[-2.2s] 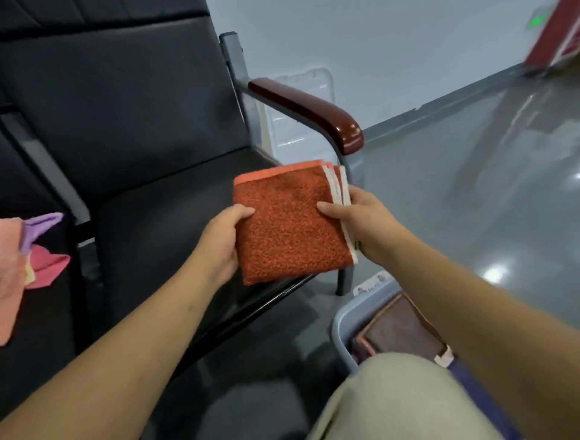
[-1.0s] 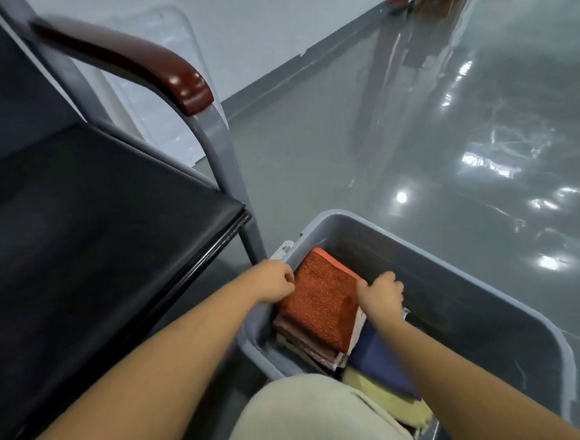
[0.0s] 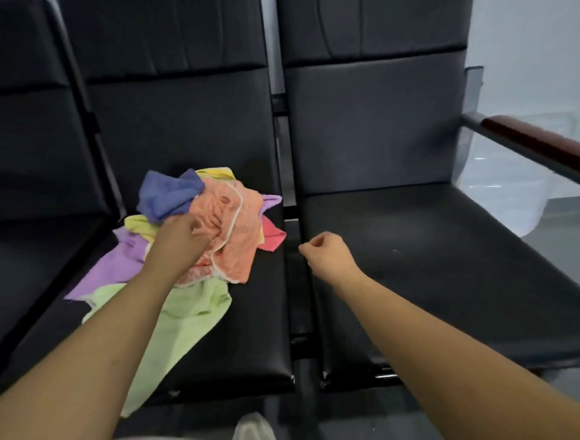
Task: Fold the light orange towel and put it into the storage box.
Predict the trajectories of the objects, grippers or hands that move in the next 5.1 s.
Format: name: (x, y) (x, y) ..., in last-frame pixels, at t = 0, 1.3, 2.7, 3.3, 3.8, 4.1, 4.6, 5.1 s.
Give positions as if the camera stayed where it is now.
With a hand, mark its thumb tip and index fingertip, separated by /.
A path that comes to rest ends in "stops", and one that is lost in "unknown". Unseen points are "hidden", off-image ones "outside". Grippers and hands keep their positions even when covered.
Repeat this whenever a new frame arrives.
light orange towel: (225, 229) (245, 243) (413, 318) (402, 307) (419, 329) (416, 328) (407, 336) (396, 323)
left hand: (206, 239)/(200, 238) (231, 216)/(242, 218) (379, 292)/(386, 283) (361, 226)/(378, 244) (379, 258)/(388, 260) (370, 227)/(375, 261) (367, 248)/(389, 245) (359, 225)/(375, 224)
right hand: (302, 248)/(309, 254) (258, 212)/(252, 217) (425, 251)/(427, 260) (451, 228)/(428, 226) (432, 224)/(416, 239) (425, 234)/(415, 238) (409, 240)/(392, 243) (401, 241)/(391, 263)

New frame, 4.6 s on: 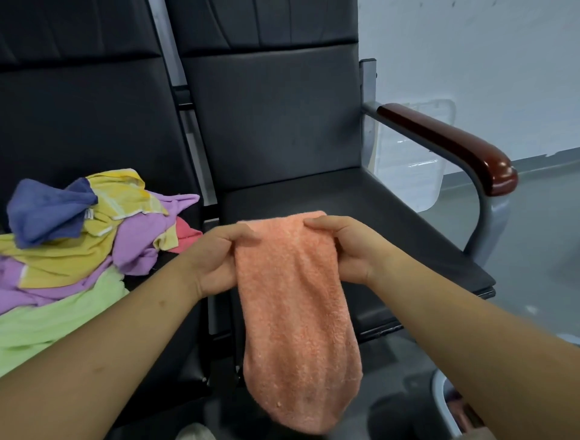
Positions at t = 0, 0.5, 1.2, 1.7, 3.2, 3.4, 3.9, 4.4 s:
light orange towel: (297, 316) (290, 304) (285, 309) (292, 304) (306, 71) (303, 142) (305, 272) (295, 292)
left hand: (264, 236)/(284, 231) (255, 214)/(273, 212) (231, 219)/(240, 217) (209, 227)/(225, 232) (208, 2)/outside (231, 134)/(235, 129) (250, 298)/(246, 298) (236, 257)/(227, 262)
right hand: (301, 223)/(289, 228) (295, 225)/(290, 247) (330, 208)/(315, 208) (351, 192)/(329, 200) outside (400, 109)/(395, 107) (371, 279)/(381, 270) (302, 269)/(310, 245)

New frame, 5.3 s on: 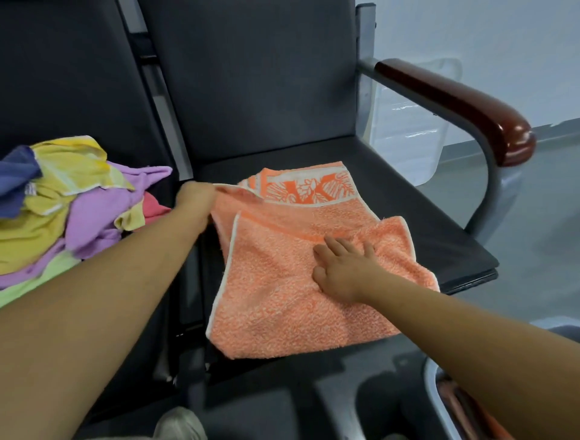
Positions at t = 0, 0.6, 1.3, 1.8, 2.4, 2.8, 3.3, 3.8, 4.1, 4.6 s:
light orange towel: (304, 270) (298, 269) (290, 273) (297, 277) (300, 282) (289, 244) (284, 241) (278, 234) (268, 198) (275, 137)
left hand: (213, 197)/(226, 203) (232, 247)/(222, 242) (196, 253)/(197, 253) (240, 250)/(238, 245) (219, 225)/(222, 223) (199, 168)/(206, 171) (214, 189)/(211, 192) (207, 182)/(205, 179) (183, 133)/(184, 127) (131, 49)/(129, 30)
right hand: (315, 264)/(316, 242) (313, 262)/(316, 240) (304, 268)/(310, 247) (347, 246)/(352, 248) (360, 228)/(368, 231) (343, 167)/(349, 166) (328, 177)/(333, 178) (326, 170)/(329, 168) (352, 111)/(346, 111) (401, 47)/(409, 41)

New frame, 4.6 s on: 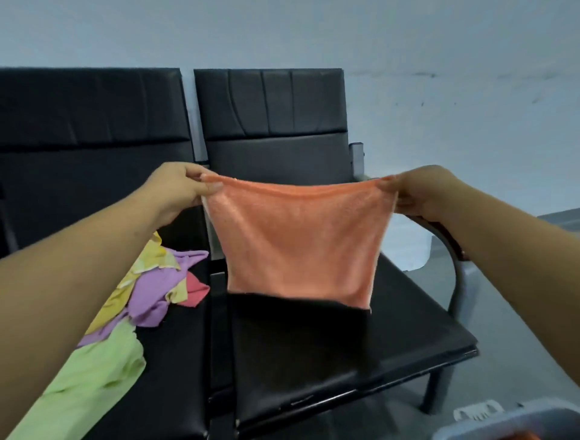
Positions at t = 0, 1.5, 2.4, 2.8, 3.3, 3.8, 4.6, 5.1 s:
light orange towel: (299, 240) (301, 319) (297, 322) (294, 322) (292, 317) (294, 308) (292, 315) (273, 352)
left hand: (222, 194)/(224, 185) (237, 315)/(233, 315) (226, 290)/(224, 296) (228, 291)/(222, 301) (229, 291)/(228, 294) (230, 277)/(227, 285) (236, 309)/(235, 305) (308, 313)/(303, 305)
right hand: (374, 192)/(379, 188) (377, 311)/(377, 312) (354, 277)/(358, 279) (356, 299)/(353, 302) (356, 287)/(361, 300) (358, 286)/(358, 290) (294, 338)/(295, 315) (312, 295)/(282, 315)

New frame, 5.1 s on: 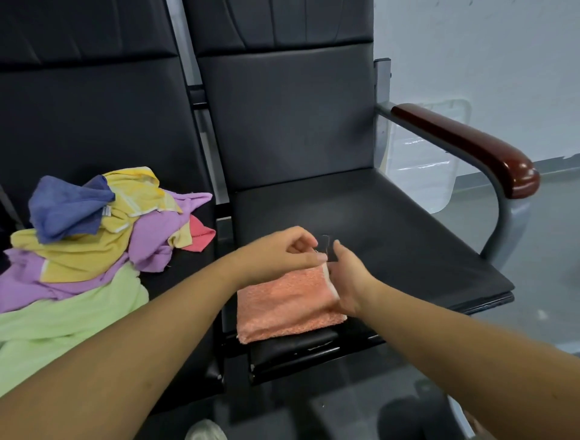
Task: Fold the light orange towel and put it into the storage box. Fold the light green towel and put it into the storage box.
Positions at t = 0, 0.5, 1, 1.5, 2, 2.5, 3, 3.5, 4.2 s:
light orange towel: (288, 302) (298, 291) (311, 245) (518, 269) outside outside outside hidden hidden
light green towel: (68, 319) (68, 319) (68, 319) (68, 319) (68, 319) (68, 319) (68, 319) (68, 319) (79, 344)
left hand: (328, 259)/(322, 250) (284, 277)/(261, 248) (296, 224)/(293, 210) (447, 228)/(451, 219) outside outside (527, 341)/(540, 352) (230, 240)/(237, 242) (103, 291)/(104, 284)
right hand: (330, 240)/(296, 261) (314, 273)/(328, 272) (321, 249)/(320, 245) (516, 250)/(501, 242) outside outside outside (337, 240)/(342, 252) (109, 312)/(130, 298)

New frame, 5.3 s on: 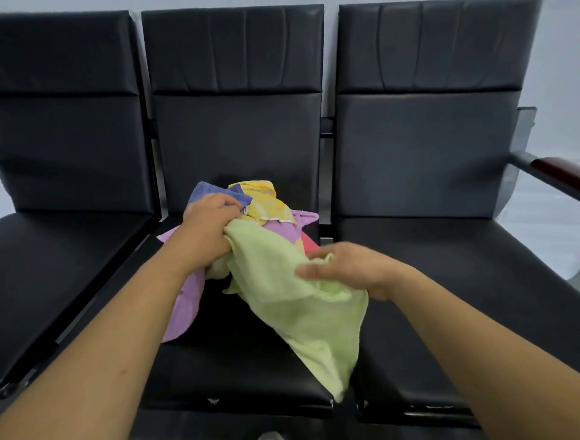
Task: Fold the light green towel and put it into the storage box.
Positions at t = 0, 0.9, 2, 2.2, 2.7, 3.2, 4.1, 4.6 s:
light green towel: (299, 295) (410, 312) (450, 340) (462, 319) (436, 305) (465, 331) (455, 331) (447, 332)
left hand: (236, 234)/(244, 229) (330, 244)/(333, 246) (369, 284)/(365, 286) (394, 205)/(407, 222) (388, 316)/(366, 295) (389, 314)/(370, 320) (376, 285)/(376, 284) (354, 274)/(349, 277)
right hand: (292, 270)/(299, 274) (467, 299)/(465, 305) (521, 323)/(505, 330) (525, 260)/(518, 241) (423, 338)/(423, 308) (517, 317)/(523, 321) (494, 325)/(482, 321) (509, 318)/(505, 317)

